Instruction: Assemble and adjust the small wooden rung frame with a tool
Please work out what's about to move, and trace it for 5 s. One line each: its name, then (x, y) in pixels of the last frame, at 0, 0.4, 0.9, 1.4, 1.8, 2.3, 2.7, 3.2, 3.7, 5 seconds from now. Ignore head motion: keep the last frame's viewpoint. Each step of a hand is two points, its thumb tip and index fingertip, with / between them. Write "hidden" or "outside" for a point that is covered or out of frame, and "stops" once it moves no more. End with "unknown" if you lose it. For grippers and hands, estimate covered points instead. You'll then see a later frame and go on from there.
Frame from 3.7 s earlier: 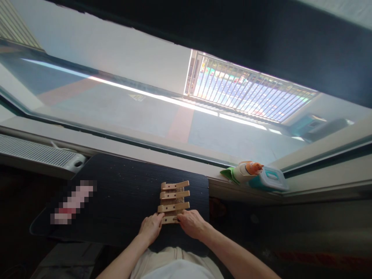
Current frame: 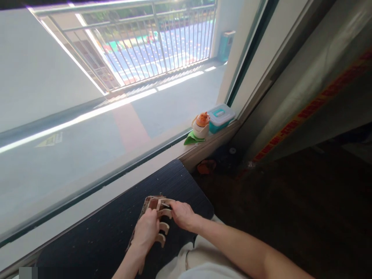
small wooden rung frame: (153, 222) (151, 226) (150, 225) (149, 227) (149, 227) (149, 228) (149, 229) (147, 232) (149, 233) (147, 236)
small black-handled screwdriver: (166, 205) (167, 202) (159, 200) (158, 202) (157, 203) (160, 202) (163, 204) (160, 208) (161, 205) (158, 208)
left hand: (159, 217)/(160, 218) (155, 204)/(147, 203) (153, 205)/(149, 201) (150, 207)/(147, 202) (151, 209)/(148, 202) (154, 207)/(149, 201) (153, 209)/(148, 202) (153, 211)/(149, 203) (153, 211)/(149, 208) (151, 213)/(146, 209)
right hand: (171, 211)/(170, 208) (170, 206)/(166, 204) (165, 204)/(163, 203) unknown

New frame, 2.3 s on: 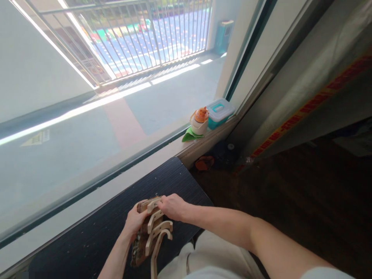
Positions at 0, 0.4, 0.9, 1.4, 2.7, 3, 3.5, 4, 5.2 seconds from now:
small wooden rung frame: (149, 230) (149, 231) (147, 234) stops
small black-handled screwdriver: (160, 202) (163, 205) (160, 208) (161, 205) (157, 208) (154, 209) (156, 207) stops
left hand: (153, 208)/(148, 201) (152, 210)/(147, 203) (153, 212)/(147, 204) (152, 212)/(148, 209) stops
right hand: (164, 209)/(162, 208) (161, 208)/(159, 209) (161, 212)/(158, 211) (164, 210)/(162, 207) (161, 211)/(159, 209) (160, 215)/(159, 214) (158, 214)/(157, 214) (158, 210)/(160, 209) (161, 209)/(160, 208)

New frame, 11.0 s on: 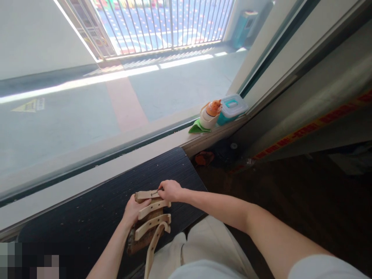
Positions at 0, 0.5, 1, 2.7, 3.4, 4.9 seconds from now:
small wooden rung frame: (149, 220) (149, 221) (148, 222) (145, 213) (145, 214) (148, 207)
small black-handled screwdriver: (158, 192) (156, 195) (159, 191) (160, 207) (160, 203) (162, 198)
right hand: (160, 192)/(160, 192) (161, 197)/(158, 199) (161, 193)/(160, 193) (163, 214)/(160, 208) (161, 208)/(161, 203) (165, 200)/(158, 193)

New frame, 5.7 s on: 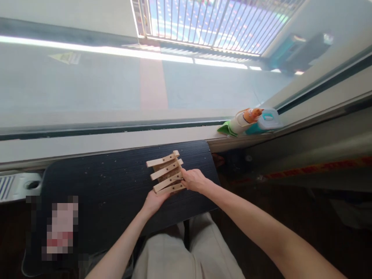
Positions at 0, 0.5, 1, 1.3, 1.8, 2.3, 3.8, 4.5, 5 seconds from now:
small wooden rung frame: (167, 173) (165, 171) (167, 167) (171, 168) (174, 170) (178, 170) (171, 185) stops
small black-handled screwdriver: (180, 177) (178, 177) (180, 173) (183, 174) hidden hidden (185, 202) (183, 197) (181, 195)
left hand: (171, 195)/(167, 188) (169, 191)/(166, 185) (171, 187)/(166, 182) (174, 187)/(168, 180) (177, 189)/(169, 183) (180, 190)/(173, 184) (171, 204)/(167, 198) (169, 204)/(164, 197) (166, 208)/(163, 202)
right hand: (182, 182)/(181, 175) (180, 179)/(180, 173) (182, 174)/(182, 169) (185, 175)/(184, 169) (189, 176)/(186, 173) (190, 177)/(188, 172) (188, 209)/(186, 207) (187, 204)/(185, 201) (184, 199)/(184, 199)

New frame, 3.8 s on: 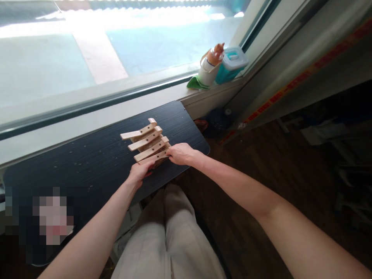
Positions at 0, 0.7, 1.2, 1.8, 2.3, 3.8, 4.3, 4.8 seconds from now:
small wooden rung frame: (148, 143) (147, 143) (145, 144) (142, 146) (141, 147) hidden hidden hidden
small black-handled screwdriver: (166, 153) (164, 150) (161, 148) (158, 151) (160, 157) (196, 182) (193, 179) (198, 180)
left hand: (156, 161)/(152, 160) (154, 161)/(150, 160) (152, 165)/(150, 163) (146, 164)/(147, 165) (131, 168)/(131, 168) (180, 184)/(180, 185) unknown
right hand: (171, 156)/(170, 157) (169, 153)/(168, 153) (165, 150)/(166, 152) (161, 153)/(161, 152) (160, 158)/(162, 157) (198, 183)/(196, 183) (193, 180)/(192, 180) (199, 182)/(198, 182)

